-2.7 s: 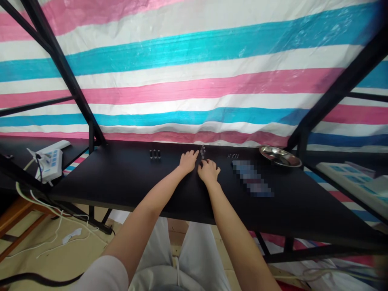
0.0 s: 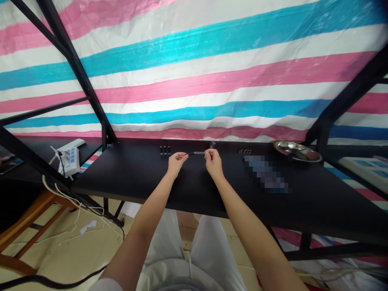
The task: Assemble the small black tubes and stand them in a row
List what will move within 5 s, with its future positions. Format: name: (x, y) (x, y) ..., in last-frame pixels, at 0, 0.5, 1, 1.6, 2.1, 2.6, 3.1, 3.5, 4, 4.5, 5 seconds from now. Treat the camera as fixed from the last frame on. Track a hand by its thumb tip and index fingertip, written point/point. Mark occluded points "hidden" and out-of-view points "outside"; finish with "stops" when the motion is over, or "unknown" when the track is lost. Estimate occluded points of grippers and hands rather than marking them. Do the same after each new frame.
small black tube: (189, 154) (190, 155) (194, 158) (195, 157) (194, 153) (173, 149) stops
left hand: (189, 156)/(187, 155) (190, 156)/(188, 155) (192, 158)/(191, 159) (193, 158)/(193, 157) (191, 153)/(192, 152) (174, 146)/(173, 146) (173, 148)/(174, 147) (173, 148)/(174, 147) (187, 145)/(190, 140) (205, 152)/(210, 143) (206, 150)/(206, 149)
right hand: (207, 153)/(206, 153) (206, 153)/(205, 153) (201, 154)/(201, 155) (200, 154)/(199, 155) (199, 157)/(197, 155) (201, 159)/(197, 156) (201, 159)/(197, 157) (202, 159)/(197, 157) (208, 160)/(207, 156) (209, 161)/(212, 155) (208, 159)/(212, 155)

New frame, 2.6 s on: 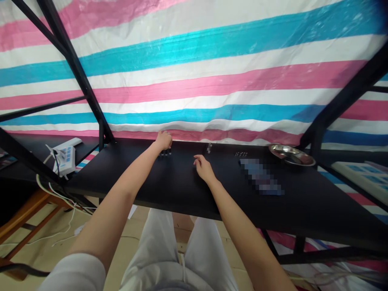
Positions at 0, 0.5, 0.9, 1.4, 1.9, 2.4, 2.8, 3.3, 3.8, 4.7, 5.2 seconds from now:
left hand: (170, 148)/(170, 147) (170, 149)/(171, 148) (170, 149)/(170, 148) (183, 147)/(186, 141) (201, 154)/(206, 145) (202, 152)/(202, 151) (187, 158)/(187, 157) (187, 159)/(187, 158) (186, 157)/(185, 156) (184, 154)/(184, 154) (190, 158)/(188, 157)
right hand: (197, 161)/(193, 158) (197, 161)/(193, 158) (198, 161)/(193, 158) (204, 162)/(204, 158) (205, 162)/(208, 157) (204, 161)/(208, 157) (201, 157)/(207, 152) (200, 156)/(207, 152) (199, 159)/(199, 156) (202, 151)/(201, 151) (197, 153)/(197, 154)

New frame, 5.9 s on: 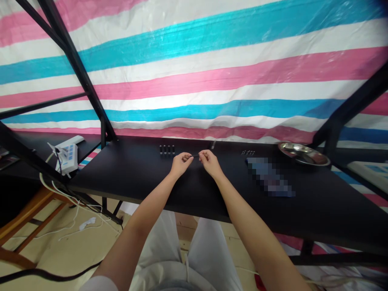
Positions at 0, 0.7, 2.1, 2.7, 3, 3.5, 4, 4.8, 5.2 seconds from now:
small black tube: (195, 156) (196, 154) (178, 149) stops
left hand: (193, 158)/(192, 157) (193, 157)/(193, 155) (179, 145)/(179, 146) (182, 147)/(181, 145) (196, 147)/(200, 140) (206, 149)/(210, 139) (210, 146)/(210, 145) (194, 157)/(193, 156) (191, 155)/(190, 154)
right hand: (200, 154)/(199, 155) (201, 151)/(201, 153) (201, 157)/(198, 151) (203, 157)/(200, 153) (208, 159)/(208, 154) (210, 160)/(209, 155) (209, 159)/(209, 155) (203, 152)/(209, 147) (211, 150)/(209, 148)

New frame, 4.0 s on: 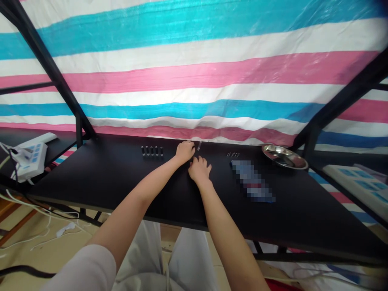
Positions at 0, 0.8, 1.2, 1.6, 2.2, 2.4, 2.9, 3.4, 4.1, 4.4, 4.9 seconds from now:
small black tube: hidden (174, 161) (172, 158) (174, 157) (178, 158) (180, 155) (165, 153) stops
small clear tube: (199, 146) (199, 146) (196, 146) (186, 154) (184, 157) hidden hidden hidden hidden hidden hidden
left hand: (194, 148)/(195, 148) (176, 161)/(174, 160) (173, 159)/(172, 158) (171, 156)/(171, 156) (176, 159)/(177, 158) (179, 154)/(181, 153) (167, 149)/(167, 148) (166, 149)/(166, 148) (172, 141)/(174, 142) (179, 166)/(183, 164) (177, 171)/(181, 166)
right hand: (192, 163)/(194, 158) (187, 155)/(194, 149) (194, 154)/(193, 151) (192, 151)/(192, 153) (184, 154)/(184, 156) (184, 156)/(182, 155) (186, 158)/(183, 155) (186, 158)/(183, 155) (186, 160)/(183, 157) (185, 164)/(183, 160) (183, 165)/(182, 159)

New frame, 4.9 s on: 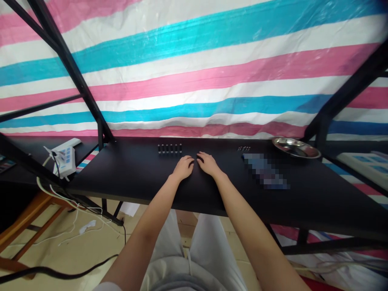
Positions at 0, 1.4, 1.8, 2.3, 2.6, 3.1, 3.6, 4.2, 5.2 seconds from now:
small black tube: (181, 149) hidden (194, 153) (199, 155) (194, 152) (194, 156) (192, 157) (189, 158) hidden
small clear tube: hidden hidden hidden hidden (204, 151) (194, 151) (193, 150) (193, 152) (210, 138)
left hand: (193, 164)/(196, 160) (183, 150)/(187, 148) (193, 153)/(194, 151) (197, 155)/(197, 154) (194, 153)/(193, 152) (197, 154)/(196, 155) (194, 152)/(194, 154) (185, 150)/(189, 153) (192, 155)/(196, 158)
right hand: (198, 159)/(196, 155) (198, 159)/(195, 155) (199, 151)/(195, 151) (205, 147)/(202, 149) (210, 146)/(207, 148) (198, 151)/(199, 158) (196, 153)/(196, 159) (191, 157)/(191, 160) (207, 142)/(207, 144)

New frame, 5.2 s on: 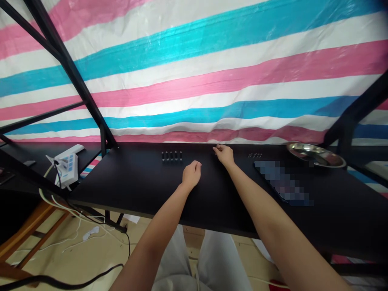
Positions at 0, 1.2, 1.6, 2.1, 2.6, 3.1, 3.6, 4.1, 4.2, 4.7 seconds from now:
small black tube: (181, 156) hidden (190, 160) (211, 150) (218, 130) (221, 130) (208, 136) (205, 141) stops
small clear tube: (218, 146) (223, 153) (223, 153) (223, 153) (223, 153) (223, 153) (223, 153) hidden hidden hidden
left hand: (199, 164)/(203, 167) (185, 158)/(179, 149) (188, 157)/(191, 156) (205, 152)/(205, 147) (210, 132)/(207, 135) (211, 117)/(207, 145) (201, 126)/(198, 146) (211, 145)/(207, 142) stops
right hand: (214, 148)/(214, 151) (219, 168)/(219, 162) (215, 170)/(215, 167) (224, 145)/(220, 148) (240, 125)/(232, 129) (253, 124)/(238, 124) (227, 140)/(222, 137) (214, 144)/(210, 143) (210, 147)/(209, 147) (204, 150)/(210, 150)

